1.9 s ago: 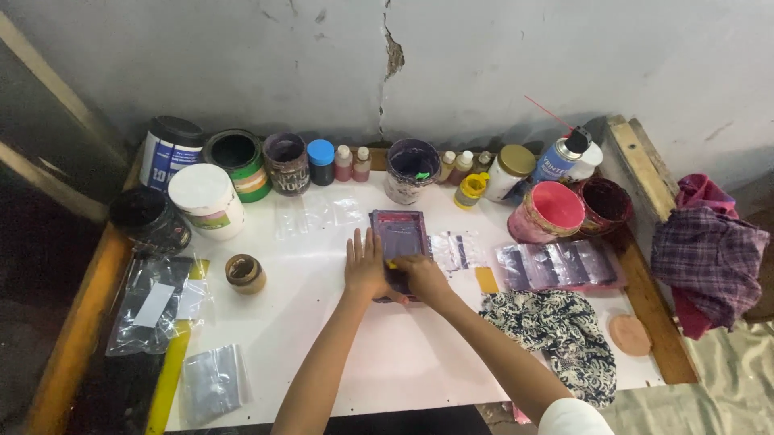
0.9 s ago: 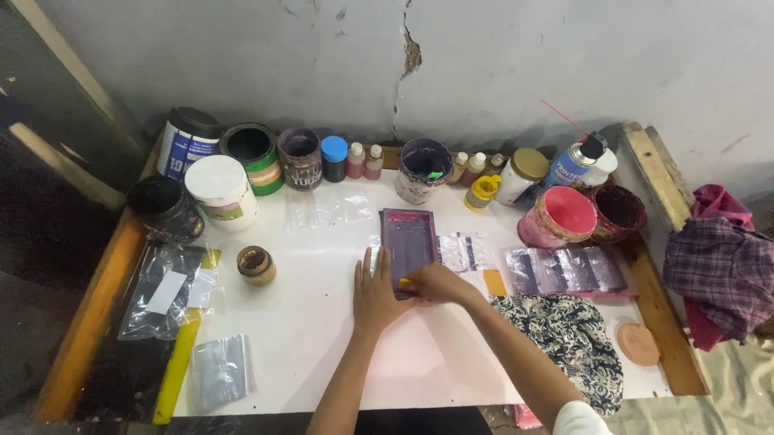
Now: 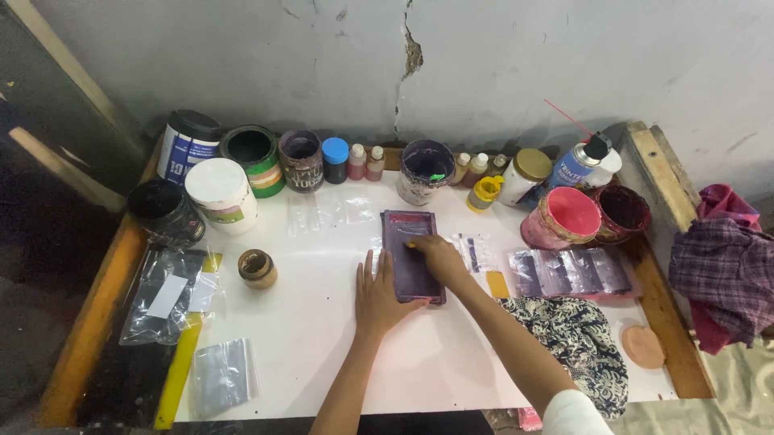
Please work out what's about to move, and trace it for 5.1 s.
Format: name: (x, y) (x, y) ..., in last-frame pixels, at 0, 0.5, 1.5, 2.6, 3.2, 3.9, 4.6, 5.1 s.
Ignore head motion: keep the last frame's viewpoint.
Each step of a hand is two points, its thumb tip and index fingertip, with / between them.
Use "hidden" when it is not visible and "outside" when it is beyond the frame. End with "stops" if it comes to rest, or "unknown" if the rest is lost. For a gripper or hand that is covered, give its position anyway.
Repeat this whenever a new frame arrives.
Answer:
purple screen printing frame: (412, 256) (412, 254) (413, 255) (384, 254) (397, 251) (409, 257) (392, 252) (396, 254)
small yellow squeegee: (412, 244) (423, 288) (480, 294) stops
left hand: (431, 303)/(390, 253) (432, 307)/(390, 253) (393, 274)/(381, 267) (354, 275)/(351, 270) (370, 269)/(365, 265) (381, 271)/(377, 267) (364, 267)/(359, 262) (363, 279)/(355, 258)
right hand: (419, 245)/(410, 242) (429, 295)/(419, 290) (487, 281)/(489, 268) (491, 281)/(504, 272) (490, 282)/(503, 267) (489, 282)/(501, 267) (489, 282)/(499, 268) (487, 286)/(488, 269)

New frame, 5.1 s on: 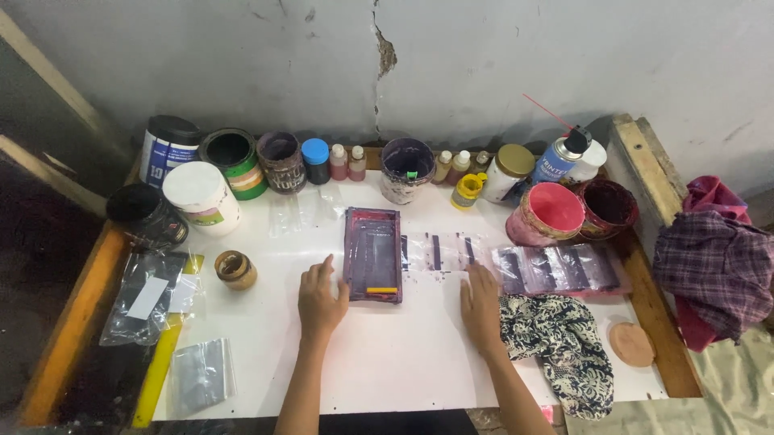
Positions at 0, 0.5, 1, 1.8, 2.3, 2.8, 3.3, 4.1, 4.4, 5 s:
small yellow squeegee: (381, 290) (341, 289) (316, 280) (320, 227) (314, 262) (326, 217) (321, 254) (327, 224) (327, 245) (310, 246)
left hand: (340, 280)/(332, 258) (386, 304)/(341, 250) stops
right hand: (465, 284)/(467, 267) (380, 295)/(377, 281) (378, 288)/(377, 283) (371, 235)/(369, 231) (374, 277)/(371, 277) (378, 224)/(375, 222) (374, 266)/(368, 263) (380, 230)/(375, 227) (378, 255)/(375, 252) (371, 250)/(373, 250)

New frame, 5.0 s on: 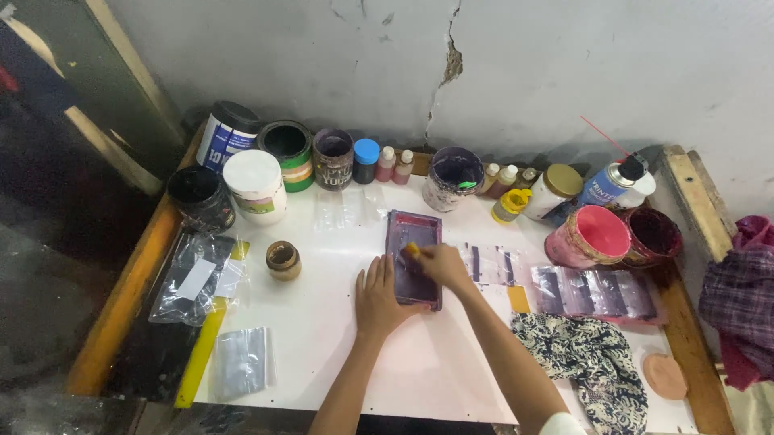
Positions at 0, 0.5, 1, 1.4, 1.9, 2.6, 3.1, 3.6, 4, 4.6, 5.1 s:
small yellow squeegee: (414, 250) (405, 241) (407, 288) (419, 229) (411, 267) (413, 227) (408, 271) (413, 240) (409, 235) (408, 285) (417, 237)
right hand: (415, 255)/(415, 255) (408, 246)/(405, 241) (411, 294)/(405, 290) (425, 232)/(419, 230) (419, 274)/(412, 269) (419, 230)/(414, 228) (418, 273)/(410, 271) (417, 242)/(413, 242) (414, 238)/(409, 235) (420, 288)/(410, 285) (423, 241)/(416, 238)

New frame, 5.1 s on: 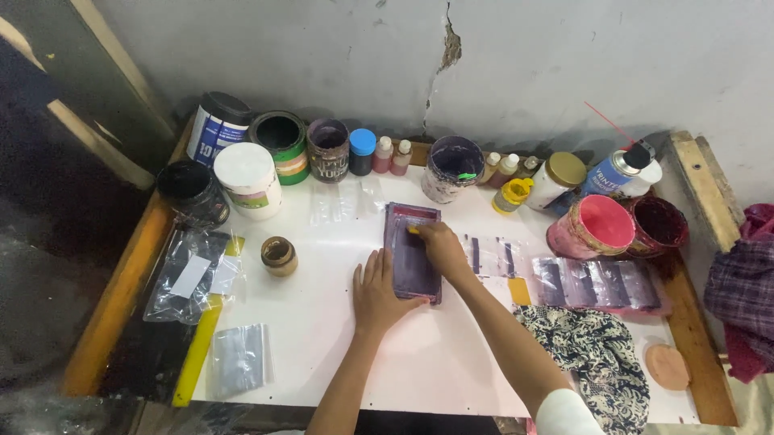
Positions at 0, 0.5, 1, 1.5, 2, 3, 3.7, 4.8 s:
small yellow squeegee: (415, 230) (413, 276) (417, 227) (403, 242) (407, 272) (405, 263) (404, 289) (329, 341)
left hand: (430, 301)/(389, 248) (424, 299)/(389, 250) (429, 303)/(389, 249) (427, 301)/(389, 249) (428, 301)/(388, 248) (422, 301)/(389, 250) (416, 300)/(389, 251) (393, 262)/(378, 257)
right hand: (421, 233)/(414, 230) (420, 284)/(416, 276) (413, 233)/(416, 230) (412, 247)/(404, 242) (418, 276)/(410, 275) (416, 268)/(407, 262) (417, 293)/(405, 290) (508, 286)/(525, 275)

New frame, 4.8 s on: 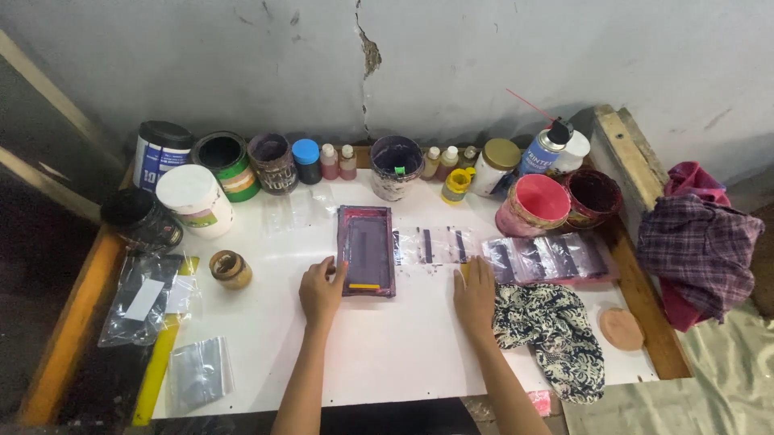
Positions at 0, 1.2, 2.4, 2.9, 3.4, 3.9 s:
purple screen printing frame: (365, 250) (363, 245) (273, 297) (254, 288) stops
left hand: (346, 263)/(333, 260) (340, 259)/(335, 255) (253, 332)/(238, 327) (246, 327)/(210, 325) (356, 237)/(355, 231) (359, 228)/(361, 232)
right hand: (457, 271)/(472, 258) (461, 271)/(471, 263) (321, 328)/(314, 308) (329, 312)/(324, 294) (468, 236)/(464, 231) (468, 236)/(465, 234)

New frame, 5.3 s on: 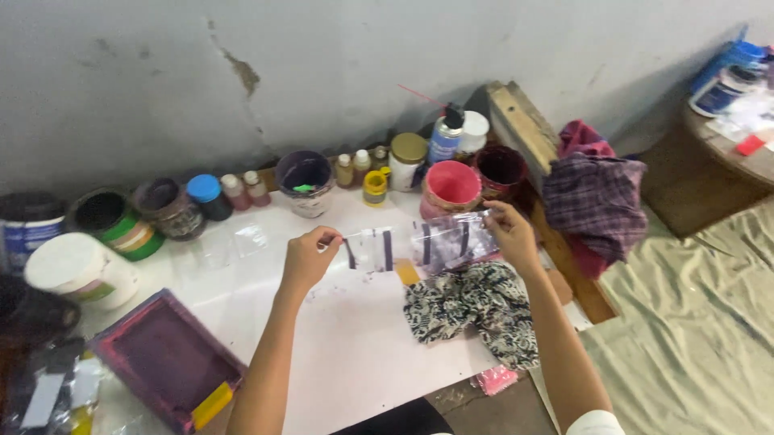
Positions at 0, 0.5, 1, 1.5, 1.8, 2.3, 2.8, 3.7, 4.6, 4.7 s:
clear plastic strip with purple printed bars: (414, 245) (470, 235) (469, 235) (465, 234) (465, 232) (466, 233) (470, 231) (467, 232) (467, 238) (467, 240)
left hand: (339, 240)/(337, 238) (419, 233)/(414, 233) (412, 237)/(411, 236) (416, 234)/(412, 227) (410, 237)/(406, 223) (412, 242)/(402, 236) (421, 250)/(414, 235) (413, 249)/(408, 230) (419, 256)/(414, 235) (416, 254)/(413, 234)
right hand: (487, 220)/(487, 202) (531, 208)/(529, 189) (532, 206)/(529, 190) (520, 202)/(523, 188) (520, 201)/(522, 185) (519, 206)/(522, 197) (517, 213)/(514, 198) (517, 211)/(514, 191) (528, 219)/(515, 200) (526, 224)/(516, 206)

